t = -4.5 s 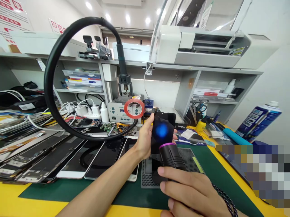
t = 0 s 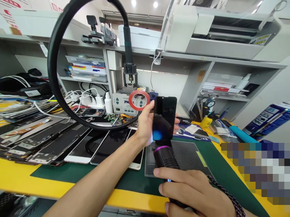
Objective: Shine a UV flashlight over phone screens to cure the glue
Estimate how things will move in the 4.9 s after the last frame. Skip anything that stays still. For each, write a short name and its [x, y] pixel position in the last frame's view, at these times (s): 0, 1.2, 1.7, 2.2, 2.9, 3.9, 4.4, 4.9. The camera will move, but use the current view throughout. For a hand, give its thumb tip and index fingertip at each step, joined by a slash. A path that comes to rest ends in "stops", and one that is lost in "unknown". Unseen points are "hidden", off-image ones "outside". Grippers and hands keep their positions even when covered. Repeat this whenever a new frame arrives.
black UV flashlight with purple ring: hidden [237, 163] [225, 161] [226, 158] [227, 163] [219, 164] [219, 163] [219, 166]
black phone screen: [164, 119] [168, 135] [180, 158] [182, 158] [185, 158] [174, 166] stops
left hand: [154, 101]/[177, 115] [171, 126]/[169, 129] [176, 145]/[169, 148] unknown

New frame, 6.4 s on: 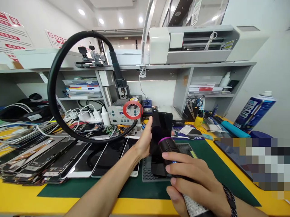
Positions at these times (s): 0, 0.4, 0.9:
black UV flashlight with purple ring: [182, 181] [199, 175] [231, 142]
left hand: [152, 117]/[174, 131] [153, 116]/[167, 120] [153, 117]/[176, 131]
right hand: [175, 181]/[174, 186] [191, 177]/[188, 179] [199, 122]/[194, 130]

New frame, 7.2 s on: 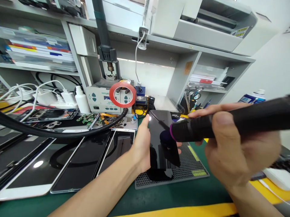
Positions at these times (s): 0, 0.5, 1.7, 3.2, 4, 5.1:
black UV flashlight with purple ring: [236, 121] [209, 117] [224, 116] [244, 116] [262, 115] [244, 120]
black phone screen: [163, 140] [162, 139] [160, 136] [168, 131] [167, 131] [160, 137]
left hand: [152, 115]/[177, 126] [149, 118]/[169, 124] [151, 114]/[171, 122] [163, 145]/[180, 126] [172, 138]/[172, 127] [164, 123]/[163, 126]
right hand: [214, 114]/[214, 111] [190, 115]/[192, 112] [204, 111]/[207, 108] [223, 106]/[224, 107] [231, 103]/[229, 105] [218, 110]/[217, 110]

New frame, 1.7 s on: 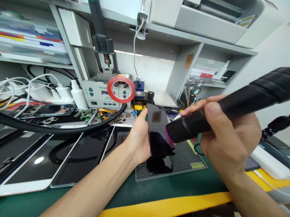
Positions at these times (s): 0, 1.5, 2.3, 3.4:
black UV flashlight with purple ring: [229, 108] [250, 107] [270, 106] [251, 111]
black phone screen: [160, 131] [168, 126] [167, 125] [160, 131]
left hand: [151, 108]/[171, 116] [164, 139]/[180, 120] [173, 132]/[172, 122] [164, 118]/[163, 121]
right hand: [208, 104]/[210, 101] [229, 98]/[229, 99] [238, 94]/[235, 97] [223, 102]/[222, 103]

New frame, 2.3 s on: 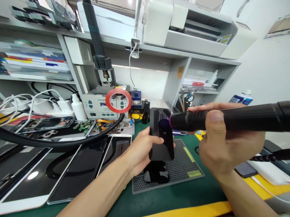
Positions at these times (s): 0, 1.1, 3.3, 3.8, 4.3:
black UV flashlight with purple ring: [233, 119] [221, 124] hidden [226, 135] [203, 118]
black phone screen: [161, 134] [156, 141] [156, 144] [157, 141] [159, 146]
left hand: [166, 142]/[166, 131] [159, 127]/[158, 130] [152, 118]/[145, 136] [148, 117]/[157, 122] [150, 121]/[166, 128]
right hand: [210, 109]/[209, 111] [200, 116]/[200, 116] unknown

